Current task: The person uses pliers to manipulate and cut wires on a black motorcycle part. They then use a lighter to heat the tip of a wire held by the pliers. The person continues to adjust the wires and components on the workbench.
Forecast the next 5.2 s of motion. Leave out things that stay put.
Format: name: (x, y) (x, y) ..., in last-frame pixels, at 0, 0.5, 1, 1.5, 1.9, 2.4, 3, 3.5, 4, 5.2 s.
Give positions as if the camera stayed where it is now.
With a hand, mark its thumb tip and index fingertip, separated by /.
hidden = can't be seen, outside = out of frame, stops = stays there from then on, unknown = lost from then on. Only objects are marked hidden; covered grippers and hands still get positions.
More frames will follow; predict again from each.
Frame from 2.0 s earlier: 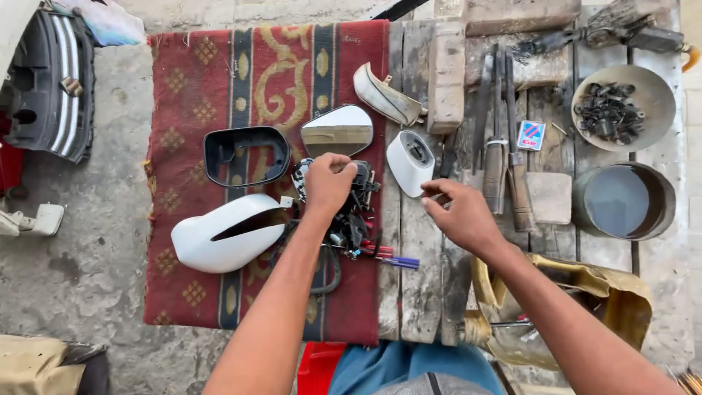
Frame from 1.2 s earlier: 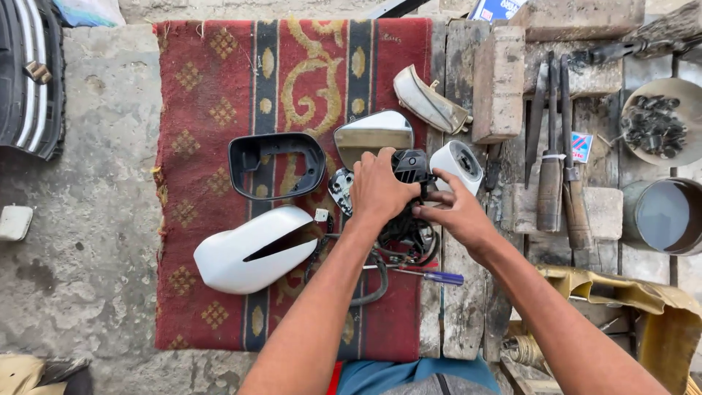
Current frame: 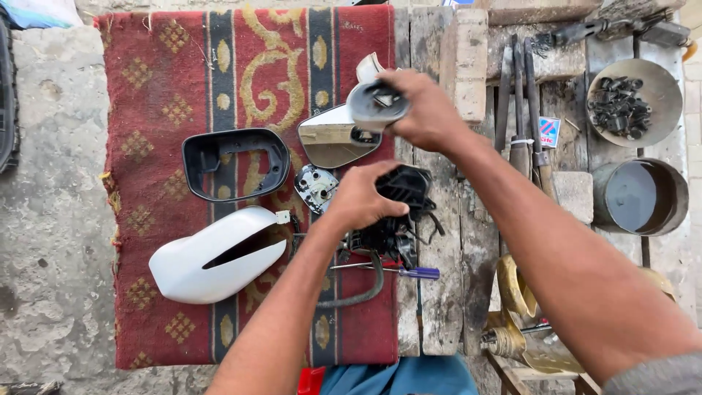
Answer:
black mirror mechanism with cable: (401, 208) (409, 223) (436, 182) (437, 190) (437, 196) (445, 176) (456, 182) (458, 181) (444, 173) (444, 173)
white mirror mounting base: (376, 104) (327, 176) (333, 184) stops
red-handled long-nose pliers: hidden hidden (352, 241) (352, 241) (352, 241) (352, 241) (349, 244) (450, 198) (490, 187) (536, 170)
left hand: (403, 213)/(399, 164) (429, 210)/(415, 171) (423, 166)/(392, 145) (409, 162)/(376, 149) (409, 169)/(394, 170) (412, 170)/(393, 172) (416, 167)/(392, 172) (414, 170)/(392, 171) (375, 181)/(381, 196) (509, 125)/(497, 129)
right hand: (381, 127)/(371, 91) (345, 165)/(322, 152) (429, 125)/(425, 109) (438, 180)/(435, 165) (436, 189)/(430, 170) (427, 209)/(423, 188) (372, 258)/(368, 238) (483, 220)/(481, 206) (496, 217)/(499, 212) (531, 191)/(516, 192)

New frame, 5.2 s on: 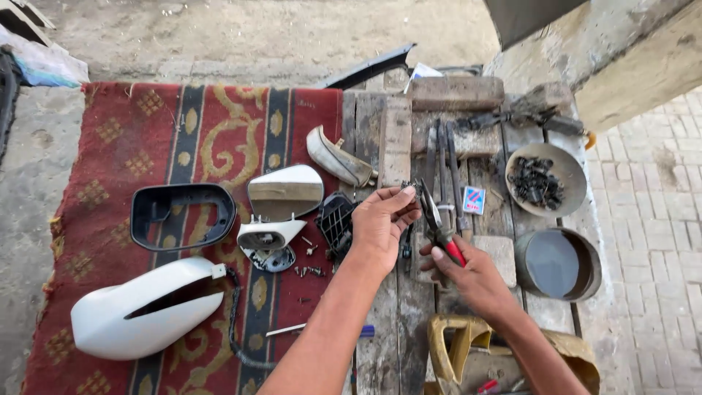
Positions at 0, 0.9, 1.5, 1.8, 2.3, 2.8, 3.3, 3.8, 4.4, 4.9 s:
red-handled long-nose pliers: (441, 230) (424, 256) (423, 266) (421, 269) (421, 269) (416, 268) (426, 263) (418, 263) (414, 272) (415, 265)
small thin metal wire piece: (416, 193) (399, 225) (403, 236) (401, 238) (403, 235) (398, 237) (397, 237) stops
left hand: (412, 189)/(405, 193) (395, 222)/(395, 225) (399, 236)/(400, 238) (398, 239)/(400, 241) (400, 237)/(402, 239) (398, 241)/(394, 238) (391, 242)/(395, 223) (392, 240)/(391, 231) (389, 240)/(390, 238) (390, 237)/(392, 232)
right hand: (432, 249)/(424, 250) (416, 269)/(423, 287) (410, 277)/(420, 300) (410, 281)/(420, 301) (408, 282)/(417, 268) (406, 280)/(408, 284) (417, 278)/(422, 262) (410, 273)/(410, 272) (404, 285)/(408, 272) (404, 278)/(406, 267)

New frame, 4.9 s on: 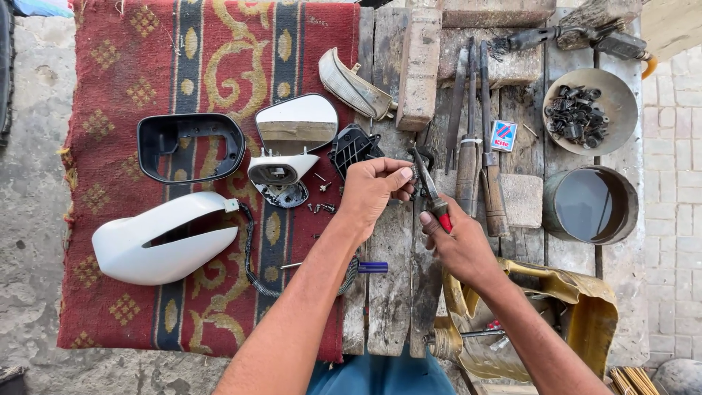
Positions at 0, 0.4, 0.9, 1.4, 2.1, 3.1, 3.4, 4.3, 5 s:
red-handled long-nose pliers: (435, 202) (433, 205) (431, 206) (436, 202) (423, 193) (414, 191) (417, 198) (391, 212) (393, 209)
small thin metal wire piece: (414, 168) (408, 170) (407, 168) (409, 164) (391, 145) (375, 148) hidden hidden hidden
left hand: (410, 172)/(413, 167) (403, 173)/(405, 168) (401, 169)/(404, 165) (405, 166)/(406, 163) (388, 148)/(390, 145) (368, 149)/(372, 148) (369, 160)/(371, 158) (346, 194)/(345, 185) (349, 190)/(344, 181)
right hand: (424, 214)/(426, 205) (426, 216)/(426, 204) (419, 217)/(422, 202) (423, 212)/(426, 198) (412, 205)/(413, 186) (403, 204)/(405, 194) (408, 213)/(411, 200) (386, 230)/(400, 224) (391, 223)/(399, 217)

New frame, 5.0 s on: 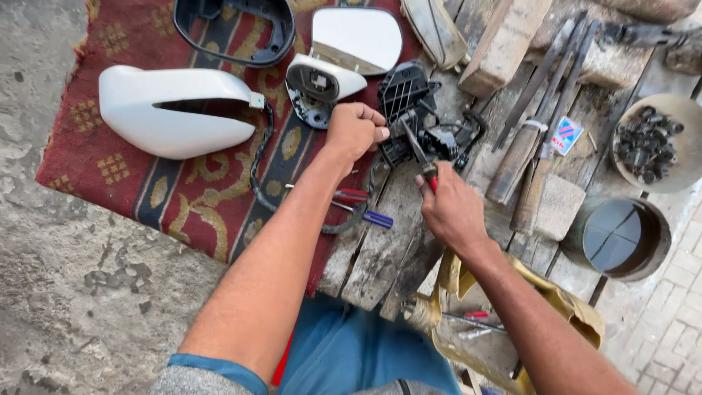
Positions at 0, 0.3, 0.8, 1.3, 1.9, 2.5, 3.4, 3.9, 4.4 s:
black mirror mechanism with cable: (415, 114) (415, 114) (415, 114) (415, 114) (415, 114) (415, 114) (415, 114) (415, 114) (399, 112)
red-handled long-nose pliers: (427, 167) (428, 168) (430, 165) (423, 172) (423, 173) (422, 174) (422, 170) (430, 167) (420, 129)
right hand: (420, 179)/(429, 178) (418, 181)/(430, 181) (416, 177)/(432, 165) (412, 184)/(428, 173) (413, 187)/(426, 179) (411, 188)/(426, 182) (412, 182)/(423, 174) (419, 179)/(430, 172) (395, 137)/(418, 142)

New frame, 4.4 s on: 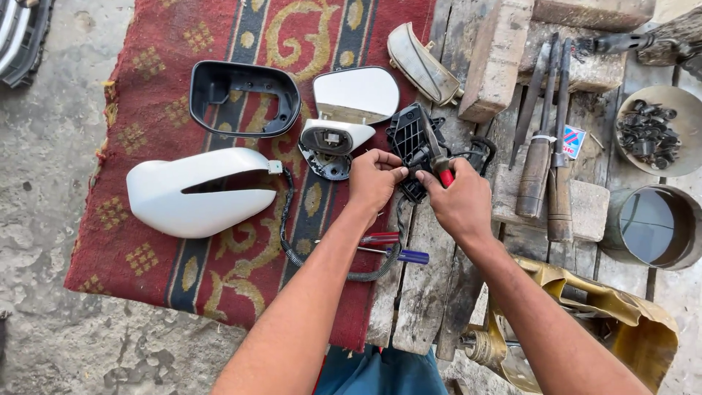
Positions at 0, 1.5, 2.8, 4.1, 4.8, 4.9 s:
black mirror mechanism with cable: (418, 151) (417, 150) (416, 151) (419, 151) (421, 145) (430, 139)
red-handled long-nose pliers: (440, 162) (444, 161) (445, 158) (445, 162) (457, 164) (466, 158)
left hand: (407, 170)/(400, 160) (404, 171)/(397, 159) (406, 172)/(399, 157) (407, 175)/(400, 159) (414, 173)/(415, 160) (422, 175)/(426, 164)
right hand: (417, 174)/(439, 175) (425, 174)/(440, 171) (421, 175)/(446, 173) (429, 175)/(445, 175) (437, 176)/(441, 181) (438, 170)/(446, 170)

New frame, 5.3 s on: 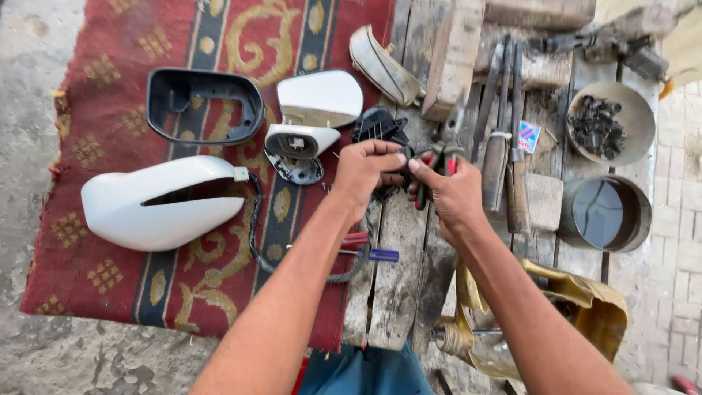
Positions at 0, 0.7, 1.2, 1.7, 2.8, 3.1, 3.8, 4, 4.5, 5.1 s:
red-handled long-nose pliers: (444, 149) (434, 184) (431, 187) (427, 189) (437, 191) (438, 189) (440, 197) (443, 196) (433, 193) (439, 187)
left hand: (404, 158)/(401, 149) (405, 149)/(403, 139) (413, 151)/(410, 141) (413, 153)/(410, 144) (417, 153)/(414, 147) (413, 153)/(409, 151) (411, 155)/(403, 154) (404, 149)/(400, 149) (408, 155)/(406, 150) (401, 148)/(400, 142)
right hand: (414, 160)/(424, 161) (421, 195)/(422, 176) (421, 197)/(421, 178) (417, 199)/(417, 184) (423, 194)/(415, 195) (424, 195)/(415, 198) (426, 208)/(421, 197) (433, 210)/(427, 199) (419, 199)/(413, 193) (430, 201)/(428, 182)

